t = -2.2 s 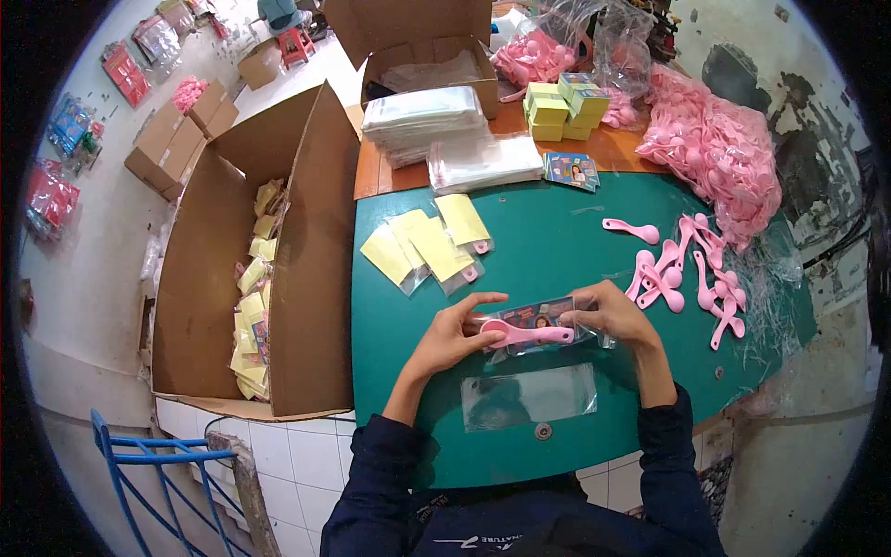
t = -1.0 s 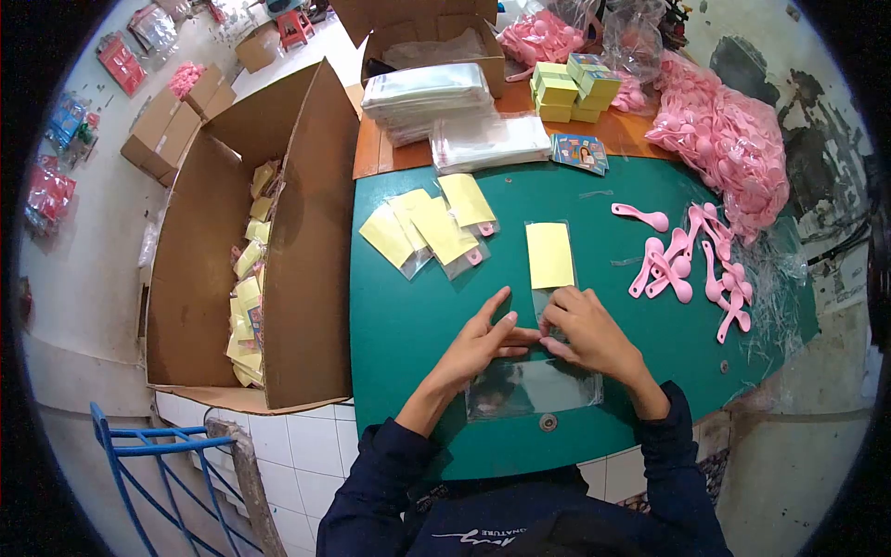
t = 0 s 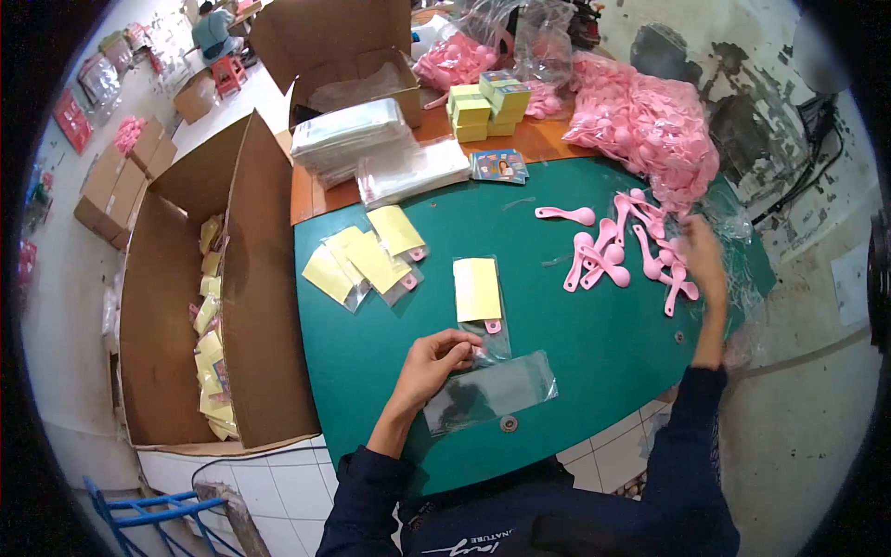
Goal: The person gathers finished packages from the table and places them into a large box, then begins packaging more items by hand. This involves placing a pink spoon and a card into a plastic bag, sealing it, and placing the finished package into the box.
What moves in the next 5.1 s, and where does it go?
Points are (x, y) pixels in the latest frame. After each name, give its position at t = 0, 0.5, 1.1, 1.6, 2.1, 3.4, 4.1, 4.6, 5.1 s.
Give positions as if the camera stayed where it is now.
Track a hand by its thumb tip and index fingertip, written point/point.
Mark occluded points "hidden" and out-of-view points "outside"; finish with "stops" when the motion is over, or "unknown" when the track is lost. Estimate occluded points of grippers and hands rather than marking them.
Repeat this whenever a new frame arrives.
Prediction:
clear packet with pink spoon and card: (479, 304) (477, 303) (469, 305) (468, 306) (466, 305) (400, 252) stops
clear plastic bag: (491, 391) (491, 391) (491, 391) (491, 391) (491, 391) (492, 388) (490, 366) (496, 364) (516, 324)
pink plastic spoon: (606, 265) (606, 265) (606, 265) (606, 265) (606, 265) (580, 283) (535, 309) (517, 336) (514, 331)
left hand: (467, 343)/(479, 342) (463, 341)/(471, 336) (465, 343)/(458, 341) (466, 343)/(453, 345) (459, 340)/(445, 335) (510, 375)/(510, 362) (484, 352)/(473, 341) (493, 347)/(494, 330) (497, 309)/(526, 317)
right hand: (677, 240)/(682, 225) (501, 341)/(510, 329) (499, 343)/(507, 334) (498, 323)/(502, 320) (495, 324)/(495, 311) (594, 263)/(582, 256) (557, 288)/(565, 275) (532, 311)/(542, 294) (512, 160)/(518, 164)

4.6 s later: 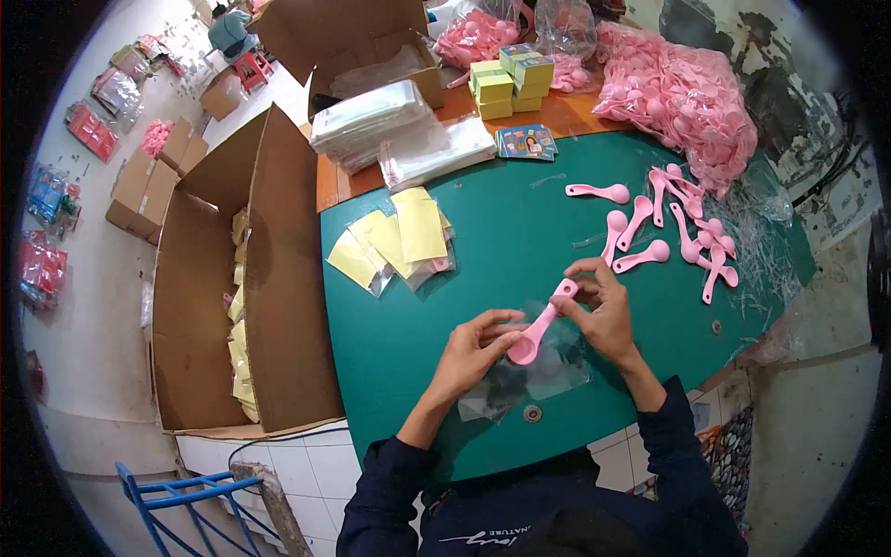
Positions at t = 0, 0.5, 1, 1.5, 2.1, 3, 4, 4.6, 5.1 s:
clear plastic bag: (519, 352) (529, 314) (484, 292) (505, 312) (517, 343) (528, 345) (507, 314) (506, 328) (513, 340)
pink plastic spoon: (542, 323) (529, 321) (477, 325) (492, 333) (518, 354) (529, 355) (521, 310) (518, 327) (524, 340)
picture card with yellow back: hidden (521, 139) (536, 132) (568, 222) (539, 320) (521, 336) (504, 296) (503, 312) (508, 323)
left hand: (516, 334)/(519, 316) (509, 298)/(543, 306) (473, 265)/(506, 272) (498, 279)/(520, 288) (538, 320)/(530, 279) (494, 354)/(498, 318) (490, 385)/(484, 349) (496, 379)/(492, 348) (512, 380)/(505, 349)
right hand: (557, 297)/(568, 278) (536, 136)/(545, 140) (553, 131)/(558, 122) (605, 225)/(598, 211) (554, 330)/(557, 321) (551, 337)/(561, 331) (515, 394)/(515, 376) (510, 404)/(513, 394) (550, 425)/(560, 409)

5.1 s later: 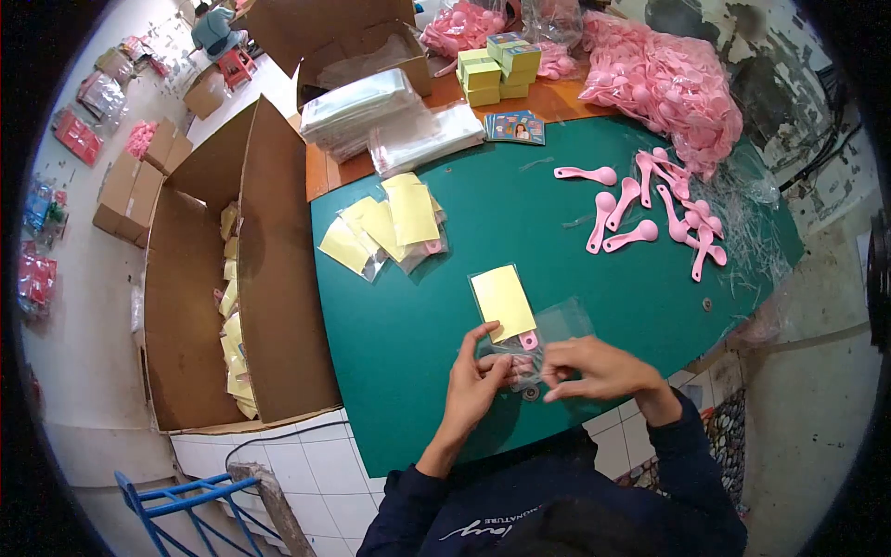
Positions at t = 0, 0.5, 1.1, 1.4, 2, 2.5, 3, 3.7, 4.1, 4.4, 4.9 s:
clear plastic bag: (508, 319) (508, 316) (510, 336) (507, 340) (505, 341) (436, 255) (367, 198) stops
pink plastic spoon: (519, 319) (520, 313) (526, 340) (524, 341) (520, 347) (452, 259) hidden hidden hidden hidden hidden
picture card with yellow back: (503, 302) (502, 300) (506, 329) (503, 333) (502, 336) (431, 248) (361, 196) stops
clear plastic bag: (533, 338) (533, 338) (533, 338) (533, 338) (533, 338) (533, 338) (525, 353) (536, 297) (555, 294) (555, 300) (540, 284)
pink plastic spoon: (632, 235) (632, 235) (632, 235) (632, 235) (632, 235) (633, 235) (636, 239) (606, 266) (611, 277) (590, 284) (548, 288)
left hand: (509, 358)/(501, 328) (512, 361)/(524, 353) (513, 385)/(507, 377) (514, 384)/(506, 379) (499, 378)/(490, 370) (435, 303)/(412, 265) (556, 328)/(555, 312) (544, 294)/(537, 283) (555, 290)/(554, 263) (562, 283)/(564, 260) (539, 255)/(556, 261)
right hand: (551, 400)/(560, 384) (674, 268)/(680, 224) (545, 374)/(549, 364) (542, 365)/(545, 360) (536, 362)/(534, 338) (615, 262)/(613, 246) (632, 244)/(634, 232) (646, 248)/(650, 235) (652, 255)/(659, 234) (620, 260)/(631, 235) (596, 247)/(588, 233)

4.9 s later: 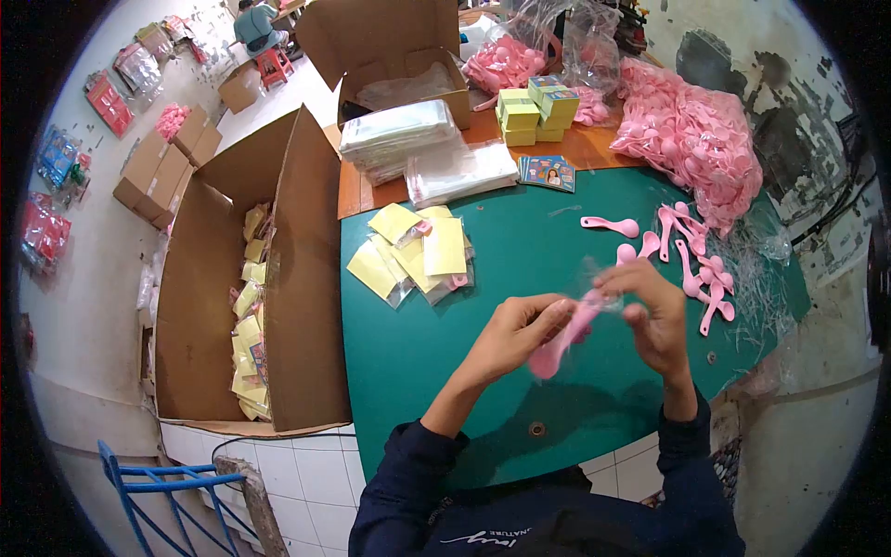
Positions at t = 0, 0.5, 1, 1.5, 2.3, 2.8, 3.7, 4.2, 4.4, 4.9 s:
clear plastic bag: (564, 334) (511, 297) (502, 301) (516, 333) (531, 349) (545, 340) (518, 334) (515, 338) stops
pink plastic spoon: (568, 336) (494, 317) (480, 322) (495, 346) (509, 366) (543, 355) (523, 333) (525, 341) stops
picture card with yellow back: (553, 171) (549, 171) (562, 185) (569, 305) (556, 334) (549, 335) (510, 320) (510, 326) stops
left hand: (564, 305)/(578, 311) (502, 268)/(524, 279) (494, 274)/(512, 286) (524, 305)/(521, 317) (544, 329)/(544, 320) (514, 352)/(521, 324) (500, 364)/(492, 331) (499, 388)/(495, 353) (497, 386)/(492, 352) (504, 392)/(489, 350)
right hand: (620, 307)/(612, 291) (553, 171)/(569, 157) (580, 179)/(577, 167) (586, 284)/(582, 274) (559, 337)/(563, 315) (579, 328)/(584, 322) (536, 379)/(532, 347) (521, 411)/(521, 394) (517, 408)/(518, 397) (514, 425)/(518, 415)

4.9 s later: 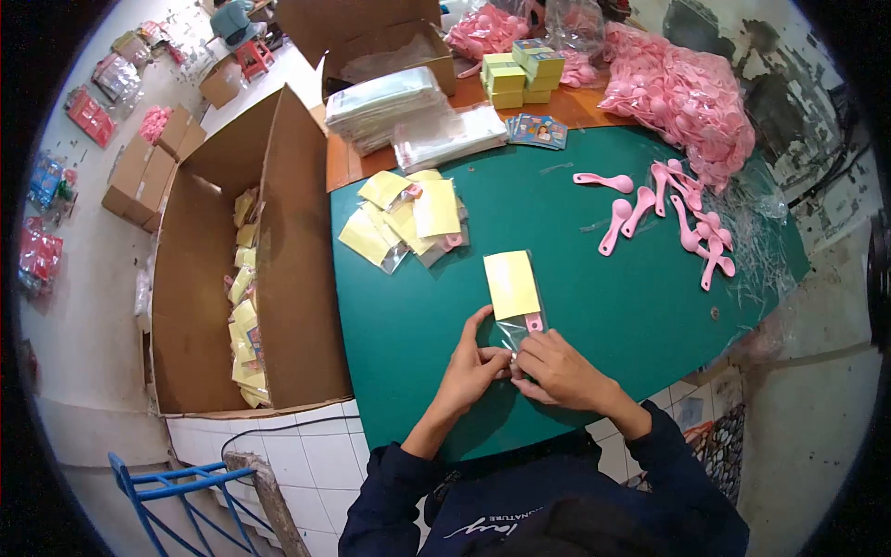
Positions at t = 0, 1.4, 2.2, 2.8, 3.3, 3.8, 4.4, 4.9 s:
clear plastic bag: (515, 299) (522, 311) (517, 308) (468, 273) hidden hidden hidden hidden
pink plastic spoon: (529, 299) (535, 319) (531, 317) (489, 286) hidden hidden hidden hidden
picture card with yellow back: (512, 284) (520, 304) (514, 300) (464, 264) hidden hidden hidden hidden
bunch of yellow spoon packets: (405, 221) (405, 221) (405, 221) (405, 221) (395, 219) (404, 225) (219, 229) (245, 310)
left hand: (507, 352)/(488, 310) (517, 360)/(511, 354) (508, 352)/(500, 343) (468, 326)/(450, 284) (375, 232)/(342, 224) (370, 238)/(368, 217) (291, 265)/(307, 221) (334, 229)/(351, 206)
right hand: (520, 386)/(523, 374) (555, 352)/(559, 344) (548, 336)/(547, 320) (502, 297)/(500, 265) (389, 240)/(396, 192) (384, 246)/(388, 191) (184, 250)/(191, 188) (454, 130)/(451, 120)

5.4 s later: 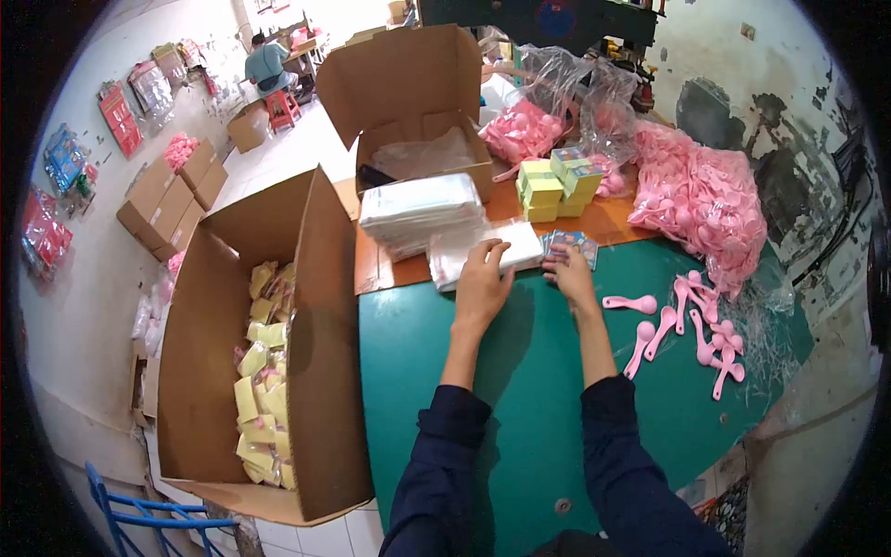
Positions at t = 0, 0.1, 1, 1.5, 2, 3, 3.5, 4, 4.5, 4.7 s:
thin stack of clear plastic bags: (484, 252) (484, 252) (480, 236) (495, 361) (527, 478) (537, 474) stops
left hand: (511, 269)/(504, 247) (528, 264)/(516, 235) (494, 227)/(488, 227) (465, 366)/(478, 351) (496, 508)/(498, 462) (506, 280)/(495, 259) (525, 253)/(511, 237) (517, 246)/(513, 227) (512, 240)/(505, 225) (521, 248)/(511, 237)
right hand: (552, 261)/(548, 246) (551, 262)/(547, 246) (546, 251)/(547, 227) (533, 394)/(525, 369) (571, 500)/(548, 450) (550, 262)/(548, 235) (551, 263)/(541, 224) (554, 265)/(542, 235) stops

